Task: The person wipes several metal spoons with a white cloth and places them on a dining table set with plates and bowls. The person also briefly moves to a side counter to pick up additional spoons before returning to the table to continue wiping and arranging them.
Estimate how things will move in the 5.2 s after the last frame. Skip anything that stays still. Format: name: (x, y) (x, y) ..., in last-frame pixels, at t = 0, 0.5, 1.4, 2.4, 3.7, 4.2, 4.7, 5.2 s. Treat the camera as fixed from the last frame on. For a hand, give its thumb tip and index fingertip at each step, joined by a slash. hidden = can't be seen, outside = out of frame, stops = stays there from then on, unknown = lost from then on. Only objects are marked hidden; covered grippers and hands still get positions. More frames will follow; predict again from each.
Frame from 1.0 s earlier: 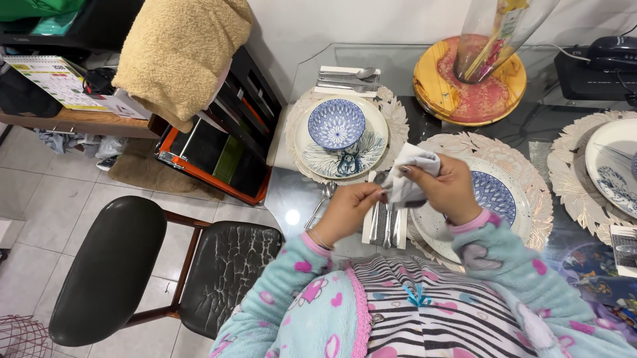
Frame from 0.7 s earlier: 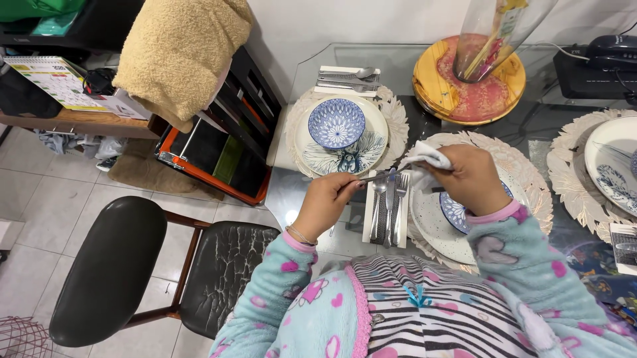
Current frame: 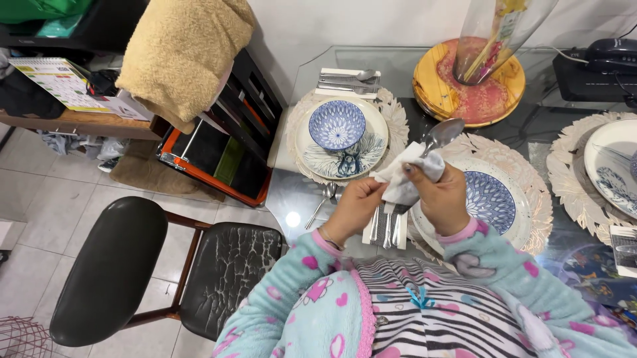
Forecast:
large metal spoon: (420, 154) (372, 170) (395, 188) (339, 185) (615, 313) outside outside outside
white cloth: (408, 172) (381, 188) (409, 169) (387, 196) (358, 173) stops
left hand: (389, 186)/(391, 190) (368, 170)/(370, 170) (383, 201)/(388, 207) (327, 203)/(335, 209) (636, 344)/outside outside outside outside
right hand: (408, 167)/(410, 167) (375, 199)/(383, 197) (398, 168)/(401, 163) (382, 196)/(389, 196) (627, 353)/(622, 346) outside outside outside

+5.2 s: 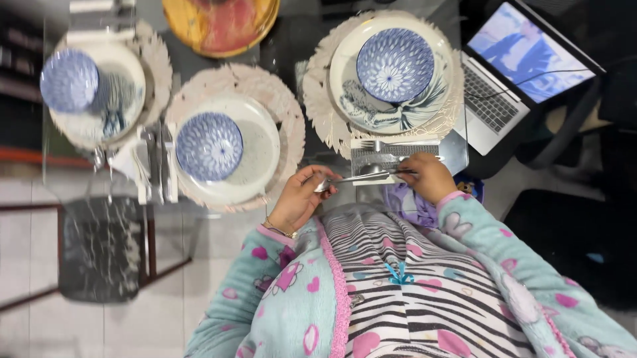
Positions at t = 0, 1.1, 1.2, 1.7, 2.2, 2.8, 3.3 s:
large metal spoon: (353, 179) (367, 173) (362, 170) (354, 180) stops
left hand: (323, 173)/(330, 173) (323, 159)/(352, 168) (319, 158)/(347, 166) (311, 169)/(340, 176) (314, 172)/(341, 180) (318, 169)/(345, 178) (310, 171)/(342, 179)
right hand: (399, 175)/(398, 166) (408, 160)/(405, 154) (411, 162)/(409, 158) (408, 154)/(406, 150) (413, 146)/(407, 146) (412, 148)/(407, 144) (402, 167)/(398, 166)

